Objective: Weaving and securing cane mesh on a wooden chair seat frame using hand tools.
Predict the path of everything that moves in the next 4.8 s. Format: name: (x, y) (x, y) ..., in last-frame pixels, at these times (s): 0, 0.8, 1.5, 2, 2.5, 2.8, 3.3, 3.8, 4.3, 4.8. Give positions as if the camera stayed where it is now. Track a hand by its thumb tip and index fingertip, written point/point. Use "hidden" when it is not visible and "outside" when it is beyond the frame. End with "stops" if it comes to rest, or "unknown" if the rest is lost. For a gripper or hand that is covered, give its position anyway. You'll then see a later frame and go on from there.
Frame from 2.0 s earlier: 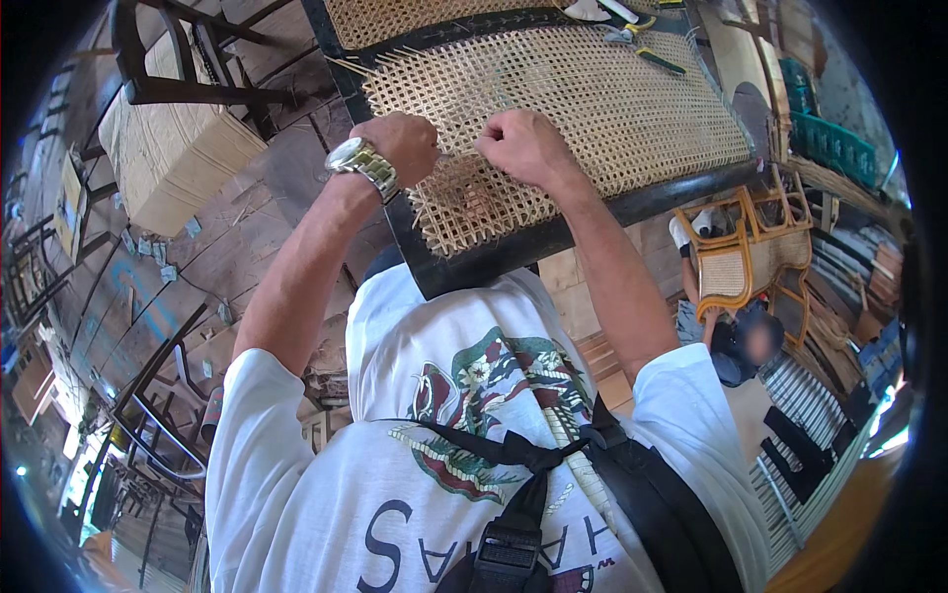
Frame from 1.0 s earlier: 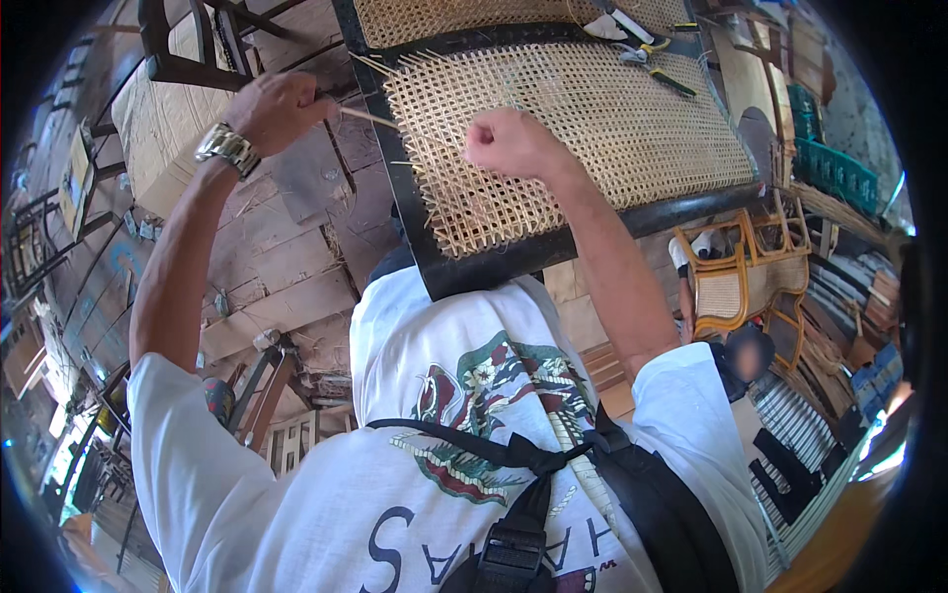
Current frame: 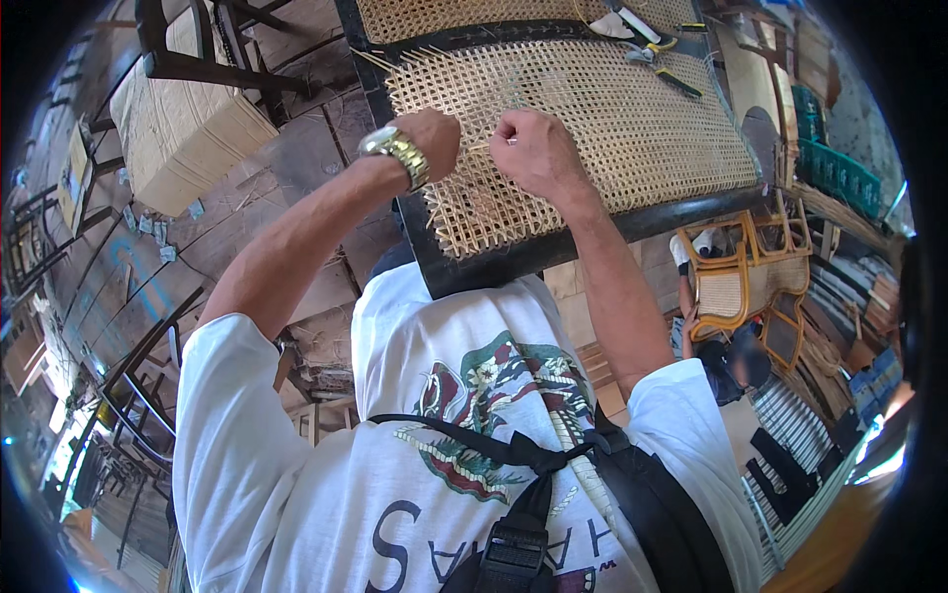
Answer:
thin cane strand: (476, 144) (417, 130) (456, 137) (455, 141) (377, 120) (413, 96) (448, 141) (442, 137) (382, 114) (388, 101)
left hand: (446, 151)/(435, 151) (414, 127)/(381, 125) (433, 138)/(420, 138) (447, 146)/(421, 148) (347, 104)/(315, 108) (394, 92)/(370, 102) (414, 137)/(406, 135) (434, 133)/(406, 148) (354, 100)/(330, 101) (361, 136)/(350, 142)
right hand: (501, 136)/(501, 135) (477, 155)/(483, 147) (471, 135)/(482, 134) (467, 141)/(473, 143) (464, 140)/(467, 140) (431, 112)/(433, 110) (472, 133)/(477, 134) (462, 134)/(465, 137) (452, 146)/(453, 136) (401, 126)/(410, 125)

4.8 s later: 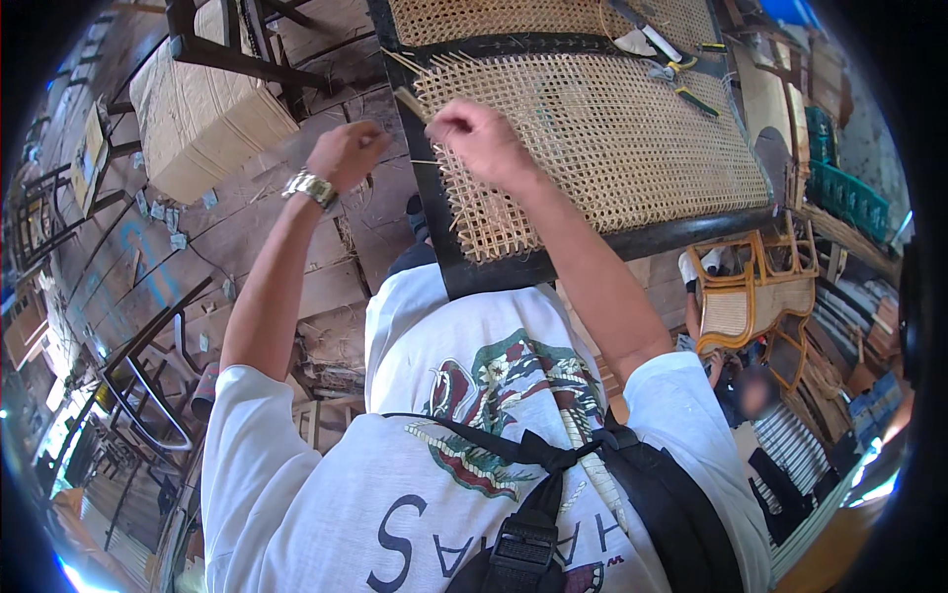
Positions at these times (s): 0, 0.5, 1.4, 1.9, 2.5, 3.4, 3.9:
thin cane strand: (413, 105) (458, 138) (442, 147) (427, 114) (442, 134) (437, 132) (434, 136)
left hand: (384, 138)/(372, 144) (424, 135)/(417, 135) (432, 135)/(402, 145) (419, 119)/(400, 118) (432, 139)/(413, 136) (430, 139)/(416, 142) (439, 135)/(413, 143)
right hand: (425, 130)/(433, 130) (481, 131)/(485, 134) (459, 145)/(469, 143) (440, 108)/(442, 108) (455, 129)/(461, 129) (448, 136)/(453, 134) (447, 136)/(447, 132)

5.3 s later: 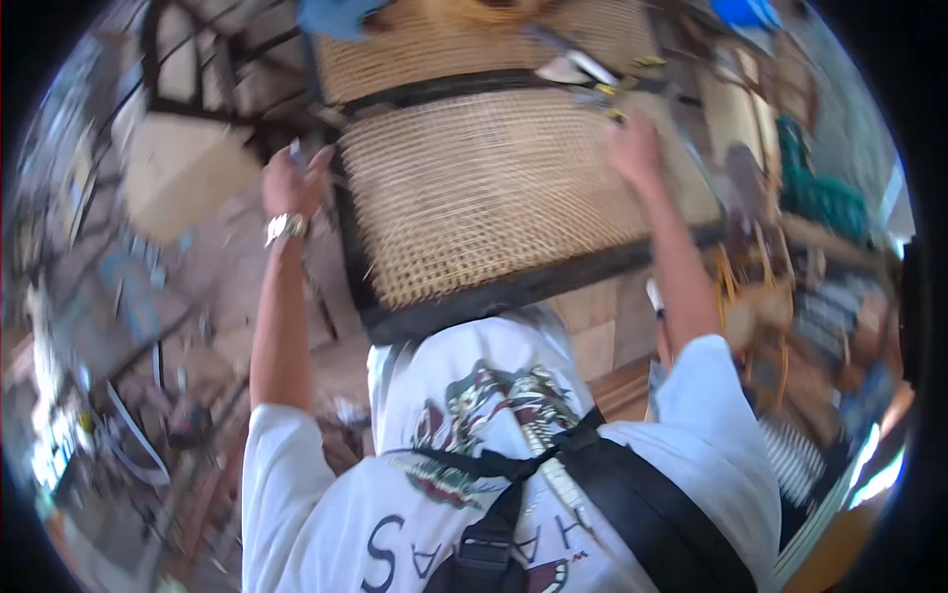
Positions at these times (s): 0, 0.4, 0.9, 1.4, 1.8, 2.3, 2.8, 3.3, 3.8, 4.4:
yellow and green cutting pliers: (607, 101) (615, 109) (542, 137) (389, 212) (371, 202) (366, 199) (470, 104) (467, 96) stops
flat metal weaving tool: (296, 154) (305, 176) (313, 177) (321, 172) (325, 174) (324, 173) (326, 194) (340, 185) (336, 199) (321, 222)
thin cane strand: hidden (331, 187) (344, 184) (354, 181) (355, 178) (352, 177) hidden hidden hidden hidden
left hand: (333, 156)/(309, 162) (325, 176)/(319, 184) (328, 164)/(322, 170) (329, 162)/(325, 169) (331, 162)/(327, 170) (328, 162)/(326, 170) (334, 187)/(330, 179) (351, 181)/(352, 181) (346, 189)/(344, 188) (335, 209)/(337, 209)
right hand: (603, 129)/(618, 115) (629, 122)/(628, 117) (601, 170)/(537, 141) (401, 193)/(392, 217) (376, 186)/(381, 203) (371, 191)/(380, 200) (469, 125)/(482, 86) (370, 192)/(370, 179) (369, 186)/(373, 184) (378, 180)/(380, 176)

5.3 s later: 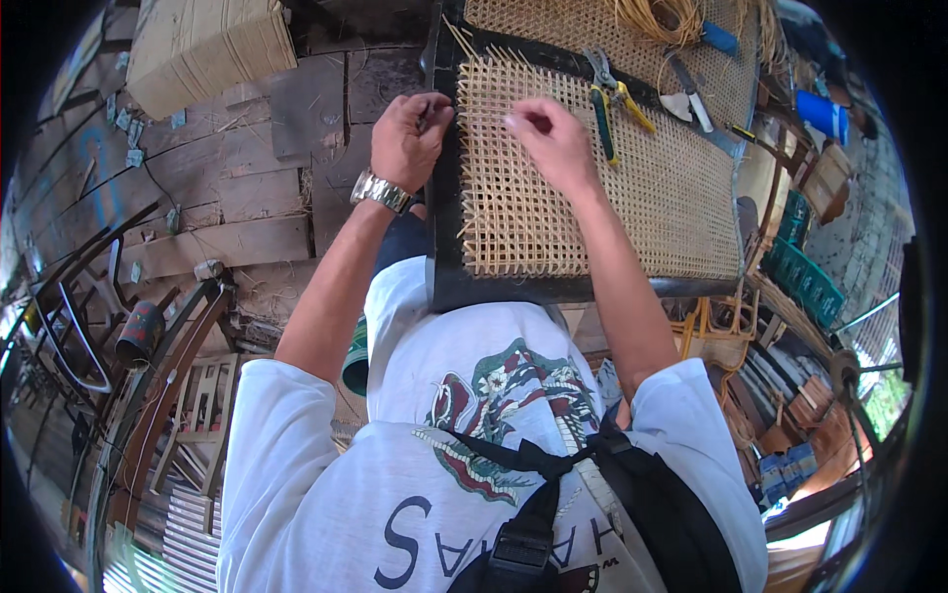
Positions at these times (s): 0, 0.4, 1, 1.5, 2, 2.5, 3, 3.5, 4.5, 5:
yellow and green cutting pliers: (609, 89) (609, 89) (609, 89) (609, 89) (609, 89) (609, 89) (609, 89) (599, 85) (695, 154) (695, 154)
small blue sponge piece: (718, 39) (718, 39) (718, 39) (718, 39) (718, 39) (718, 39) (718, 39) (718, 39) (718, 39) (701, 26)
flat metal weaving tool: (425, 114) (431, 101) (473, 175) (510, 250) (509, 241) (505, 243) (513, 246) (527, 274) (547, 239) (542, 249)
left hand: (450, 112)/(442, 101) (450, 107)/(442, 97) (430, 110)/(385, 100) (526, 247)/(508, 224) (527, 235)/(507, 216) (523, 232)/(497, 223) (528, 230)/(498, 233) (542, 260)/(522, 248) (558, 236)/(547, 226) (550, 226)/(543, 232)
right hand: (506, 126)/(512, 125) (591, 174)/(593, 167) (600, 162)/(604, 155) (677, 313)/(697, 282) (661, 466)/(653, 442) (705, 405)/(700, 383) (689, 205)/(678, 165) (576, 114)/(587, 109) (708, 140)/(712, 133) (685, 35)/(700, 14)

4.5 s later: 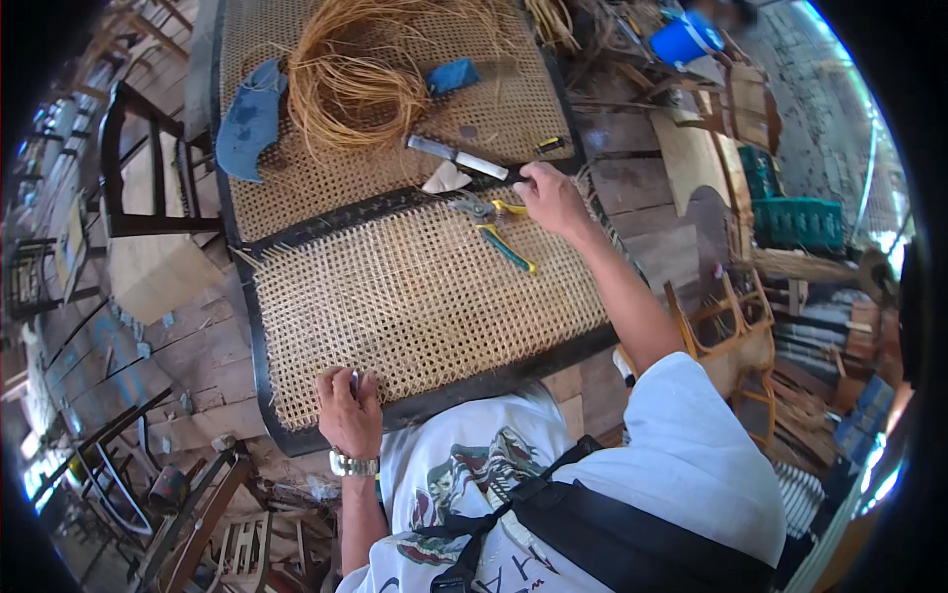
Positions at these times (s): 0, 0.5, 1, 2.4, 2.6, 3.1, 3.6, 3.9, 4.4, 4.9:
small blue sponge piece: (452, 76) (436, 81) (378, 196) (377, 285) (418, 286) (419, 236) (359, 215) (259, 312) (345, 369) (451, 105)
flat metal weaving tool: (355, 384) (356, 393) (360, 384) (231, 441) (238, 444) (242, 445) (248, 453) (243, 442) (237, 421) (357, 202)
left hand: (367, 378)/(351, 374) (354, 373)/(351, 379) (372, 369)/(359, 376) (248, 430)/(244, 425) (253, 433)/(249, 428) (257, 435)/(252, 429) (264, 443)/(257, 438) (256, 433)/(253, 430) (251, 411)/(246, 409) (368, 208)/(351, 199)
right hand: (520, 184)/(526, 172) (452, 96)/(448, 64) (392, 192)/(389, 184) (413, 279)/(420, 268) (434, 287)/(447, 279) (427, 230)/(441, 220) (369, 212)/(384, 202) (275, 307)/(286, 294) (361, 372)/(359, 358) (463, 103)/(487, 93)

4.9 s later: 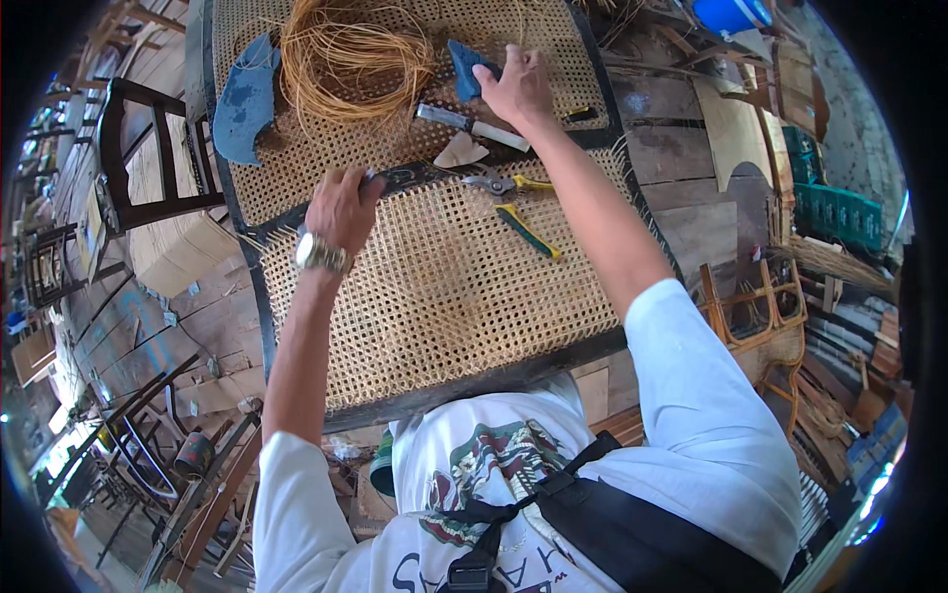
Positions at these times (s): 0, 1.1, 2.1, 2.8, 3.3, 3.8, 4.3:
flat metal weaving tool: (366, 179) (359, 154) stops
black and yellow utility knife: (581, 114) (399, 264) (440, 307) (396, 326) (397, 363) hidden hidden
black-handled chisel: hidden hidden (684, 2) (684, 2) (684, 2) (684, 2) outside
left hand: (380, 184)/(362, 173) (429, 264)/(425, 257) (457, 321)/(433, 319) (390, 311)/(369, 329) (382, 355)/(371, 374) (639, 452)/(631, 449) (761, 375)/(754, 374)
right hand: (485, 66)/(513, 56) (510, 217)/(516, 162) (600, 405)/(601, 402) (695, 242)/(692, 241) (669, 226)/(666, 221) (688, 39)/(689, 34) (652, 19)/(653, 11)

